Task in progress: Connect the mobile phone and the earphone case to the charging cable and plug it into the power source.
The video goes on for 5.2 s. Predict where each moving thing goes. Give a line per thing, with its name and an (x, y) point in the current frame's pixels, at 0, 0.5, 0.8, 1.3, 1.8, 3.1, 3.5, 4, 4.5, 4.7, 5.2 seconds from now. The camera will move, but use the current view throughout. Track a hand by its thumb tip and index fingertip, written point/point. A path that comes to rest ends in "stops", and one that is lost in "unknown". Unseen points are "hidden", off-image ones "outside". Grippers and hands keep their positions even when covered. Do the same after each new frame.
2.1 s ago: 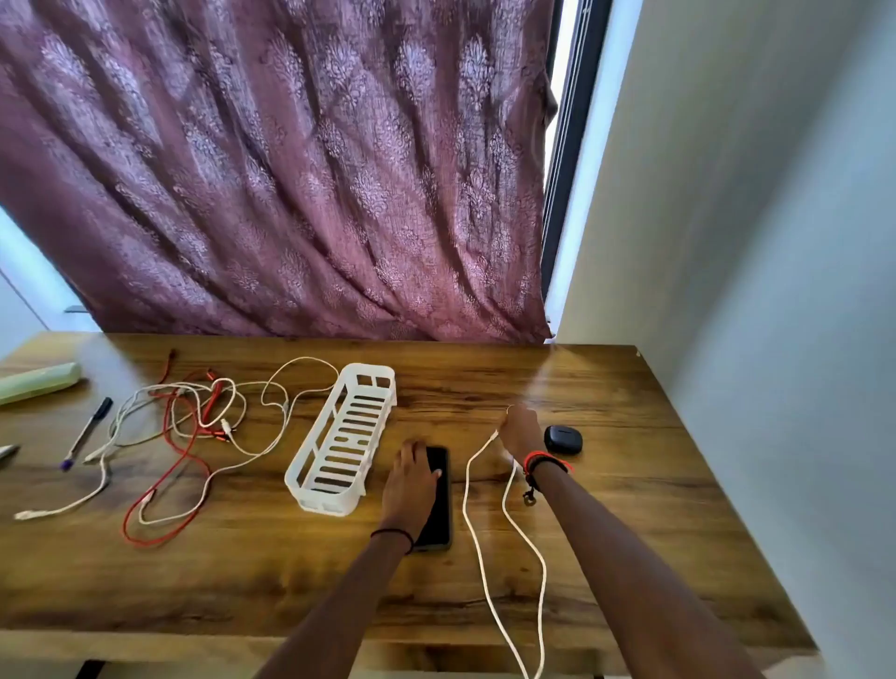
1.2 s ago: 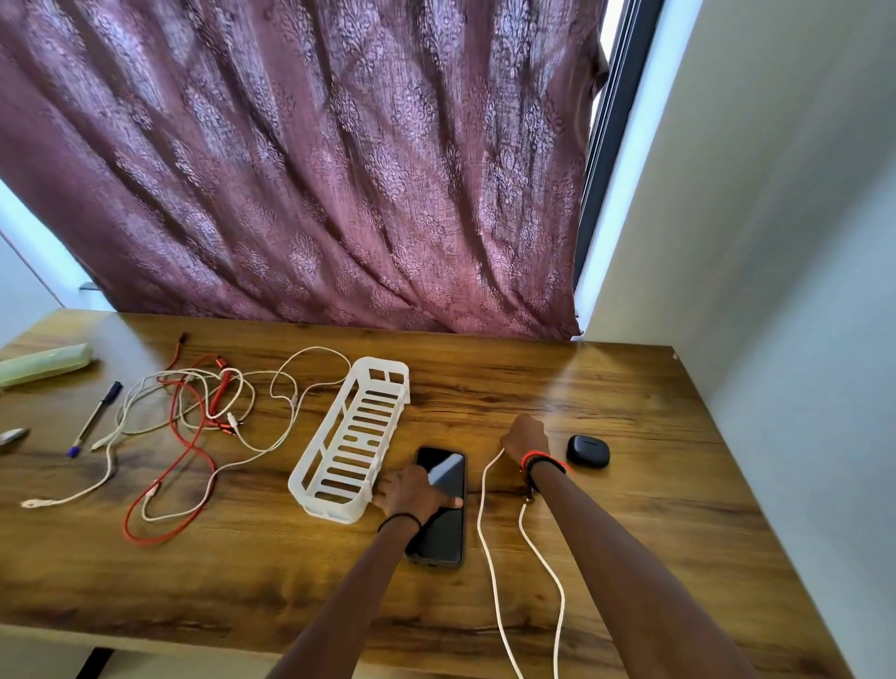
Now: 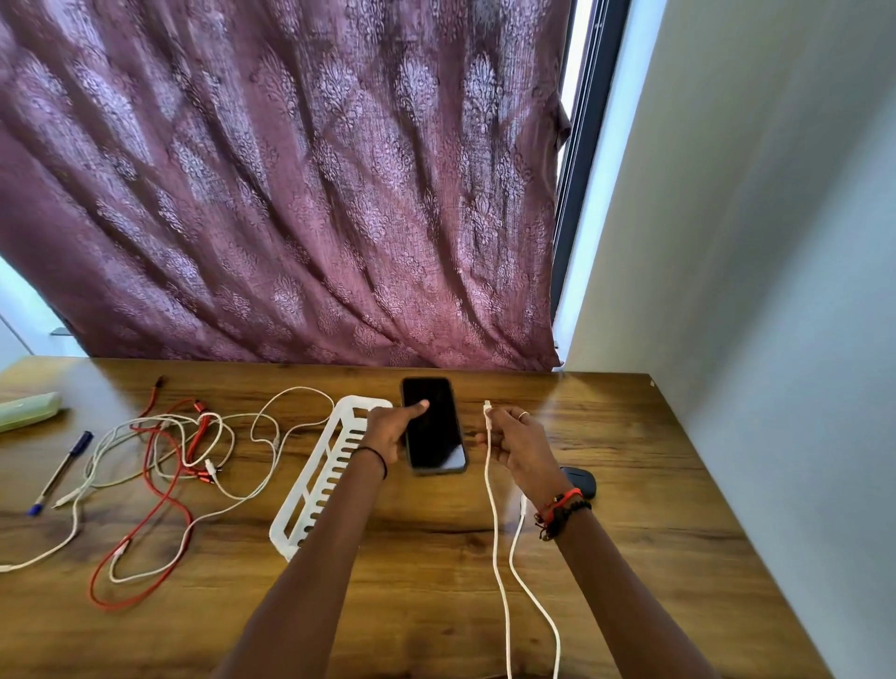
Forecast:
black smartphone: (433, 424) (411, 366) (415, 366) (419, 364) (422, 362) (480, 498) (481, 510) stops
white charging cable: (496, 546) (487, 526) (481, 526) (478, 521) (476, 524) (470, 646) stops
white charging cable: (533, 599) (533, 599) (533, 599) (533, 599) (533, 599) (567, 617) (573, 617) (586, 620) (605, 615) (613, 610) (624, 619)
left hand: (432, 407)/(420, 416) (402, 356)/(402, 361) (407, 356)/(407, 363) (412, 352)/(411, 357) (417, 348)/(411, 357) (479, 477)/(479, 484) (484, 486)/(463, 502) (483, 490)/(450, 471) (561, 457)/(563, 450) (584, 478)/(565, 470) (606, 489)/(580, 471)
right hand: (486, 409)/(488, 415) (451, 399)/(449, 407) (439, 397)/(439, 408) (440, 398)/(440, 407) (444, 405)/(443, 415) (550, 512)/(556, 513) (551, 505)/(558, 508) (574, 511)/(579, 512) (601, 513)/(610, 518) (610, 513)/(618, 517) (618, 509)/(619, 508)

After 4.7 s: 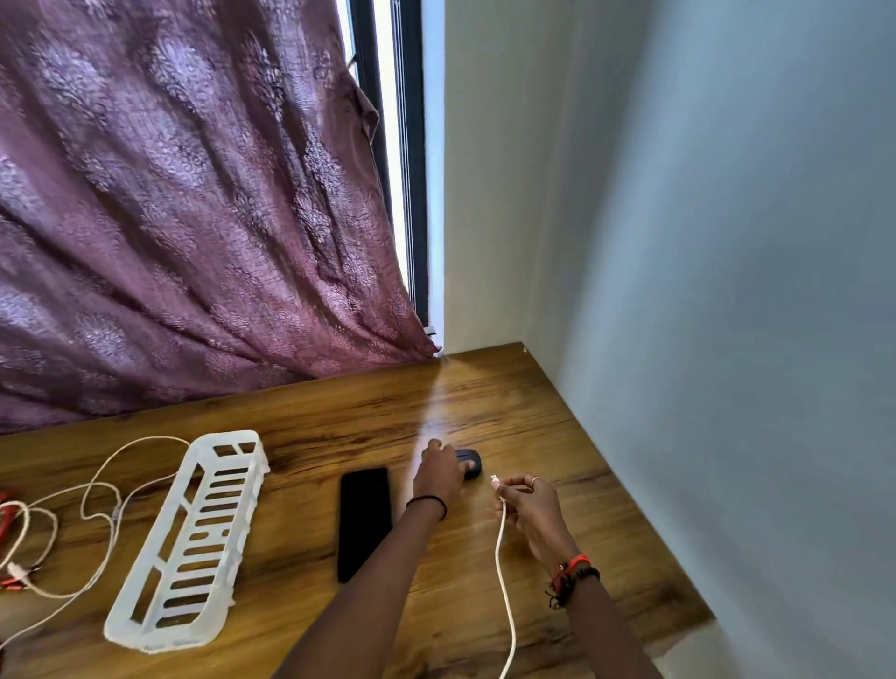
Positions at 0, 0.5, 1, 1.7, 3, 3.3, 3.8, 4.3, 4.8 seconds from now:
black earphone case: (468, 462) (473, 461) (468, 406) (456, 397) (461, 386) (465, 420) (470, 470) (457, 491) (451, 496)
white charging cable: (501, 580) (513, 586) (525, 582) (513, 611) (522, 610) (509, 608) (488, 613) (473, 614) (466, 618)
left hand: (469, 457)/(453, 453) (488, 463)/(463, 452) (462, 392)/(472, 397) (451, 381)/(463, 386) (465, 376)/(455, 361) (474, 411)/(471, 400) (477, 491)/(464, 454) (457, 510)/(445, 472) (448, 514)/(441, 479)
right hand: (492, 486)/(499, 488) (497, 480)/(499, 479) (492, 432)/(493, 434) (470, 414)/(474, 420) (476, 415)/(480, 409) (492, 407)/(498, 403) (485, 463)/(483, 456) (471, 493)/(467, 482) (468, 497)/(467, 481)

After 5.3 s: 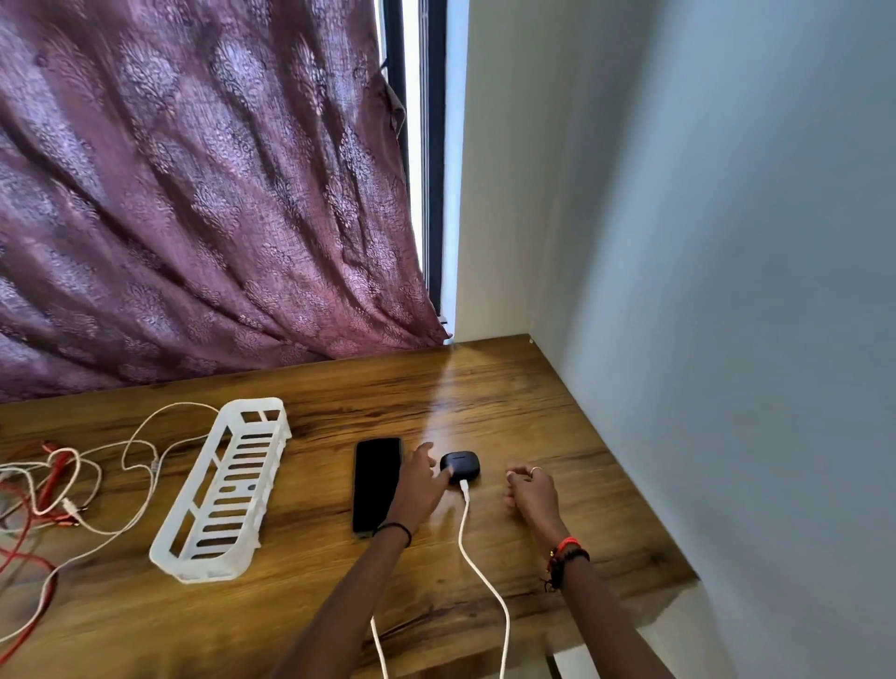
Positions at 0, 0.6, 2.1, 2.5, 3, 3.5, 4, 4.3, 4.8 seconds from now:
left hand: (452, 469)/(433, 443) (495, 550)/(500, 538) (620, 571)/(634, 573) (621, 571)/(634, 573) (623, 572)/(635, 573) (580, 529)/(597, 531) (411, 484)/(421, 477) (350, 488)/(352, 470) (341, 492)/(345, 483)
right hand: (511, 476)/(506, 473) (596, 607)/(588, 627) outside outside outside (642, 628)/(627, 645) (490, 496)/(476, 513) (422, 493)/(412, 498) (414, 478)/(409, 493)

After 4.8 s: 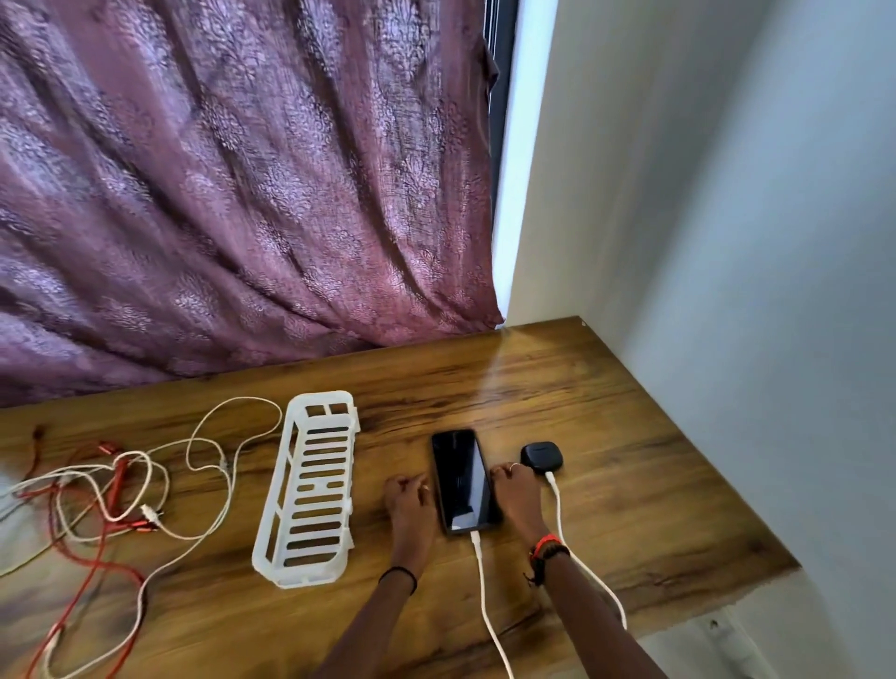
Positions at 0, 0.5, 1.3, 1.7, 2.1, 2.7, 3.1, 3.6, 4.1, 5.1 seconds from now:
black smartphone: (463, 480) (462, 479) (471, 441) (490, 402) (502, 376) (511, 340) (516, 333) (513, 351) (497, 397) (470, 486)
left hand: (425, 488)/(424, 478) (432, 492)/(431, 474) (443, 453)/(437, 434) (456, 412)/(451, 391) (465, 389)/(458, 365) (467, 358)/(464, 329) (469, 348)/(463, 321) (470, 366)/(467, 342) (459, 409)/(452, 389) (438, 504)/(430, 489)
right hand: (498, 472)/(501, 489) (494, 474)/(488, 481) (502, 445)/(496, 436) (525, 404)/(521, 391) (538, 380)/(535, 367) (552, 343)/(549, 328) (559, 338)/(554, 321) (550, 355)/(545, 340) (526, 399)/(521, 386) (494, 487)/(491, 476)

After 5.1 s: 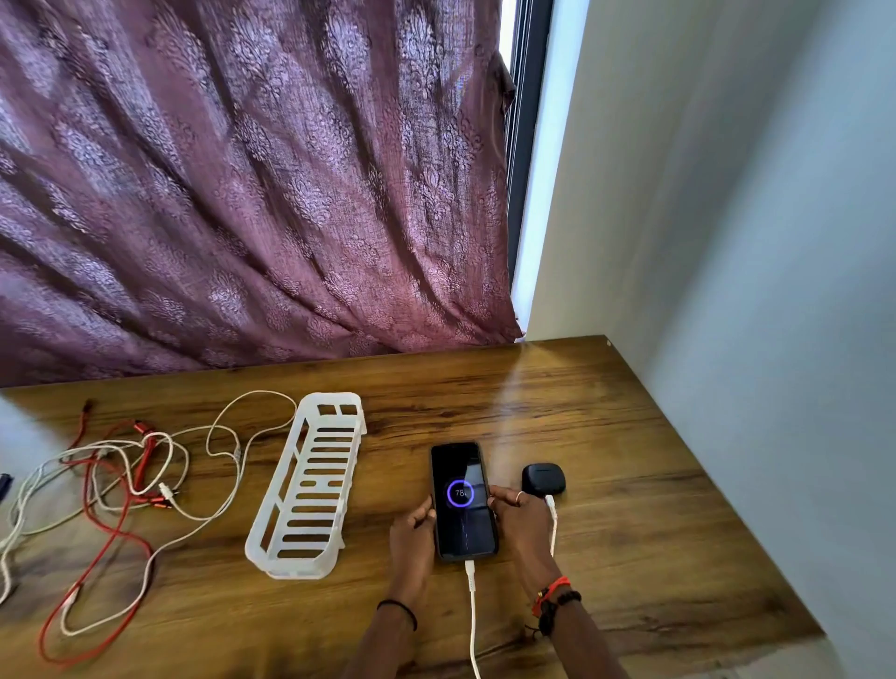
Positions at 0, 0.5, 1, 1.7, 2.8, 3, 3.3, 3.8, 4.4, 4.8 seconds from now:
black earphone case: (543, 479) (543, 479) (543, 479) (552, 477) (623, 401) (658, 377) (709, 345) (791, 276) (831, 251) (856, 250)
white charging cable: (553, 539) (553, 539) (553, 539) (553, 539) (649, 534) (697, 524) (796, 526) outside hidden hidden
left hand: (431, 515)/(427, 499) (430, 528)/(426, 512) (426, 515)/(419, 497) (525, 494)/(524, 450) (591, 430)/(586, 376) (616, 405)/(608, 339) (647, 377)/(637, 295) (686, 321)/(689, 211) (699, 304)/(701, 177) (715, 302)/(727, 174)
right hand: (491, 504)/(489, 493) (485, 517)/(478, 505) (498, 505)/(489, 496) (572, 502)/(555, 463) (612, 429)/(618, 376) (633, 401)/(648, 345) (672, 369)/(693, 305) (723, 309)/(777, 229) (749, 290)/(837, 203) (762, 288)/(853, 204)

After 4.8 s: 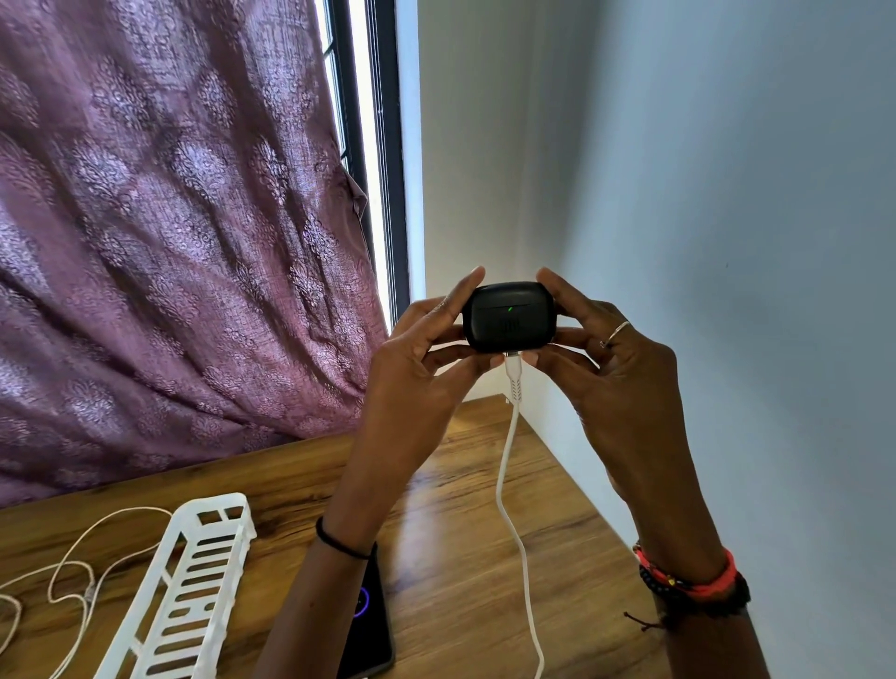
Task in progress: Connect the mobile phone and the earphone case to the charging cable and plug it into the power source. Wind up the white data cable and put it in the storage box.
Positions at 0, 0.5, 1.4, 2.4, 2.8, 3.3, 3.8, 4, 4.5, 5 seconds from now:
black earphone case: (510, 316) (514, 321) (468, 416) (447, 532) (446, 548) (447, 548) stops
white charging cable: (508, 521) (531, 524) (478, 571) (453, 640) (454, 654) (454, 648) (454, 656) stops
left hand: (495, 360)/(471, 261) (501, 364)/(474, 265) (466, 448)/(450, 394) (447, 554)/(436, 515) (442, 570)/(433, 531) (441, 574)/(431, 532) (397, 516)/(392, 494) (314, 497)/(318, 482) (130, 635)/(135, 596) (135, 652)/(162, 604)
right hand: (521, 345)/(548, 278) (529, 349)/(552, 278) (480, 436)/(487, 385) (465, 552)/(459, 516) (466, 571)/(456, 533) (474, 568)/(460, 529) (449, 497)/(443, 477) (386, 504)/(376, 493) (208, 598)/(240, 567) (219, 628)/(225, 606)

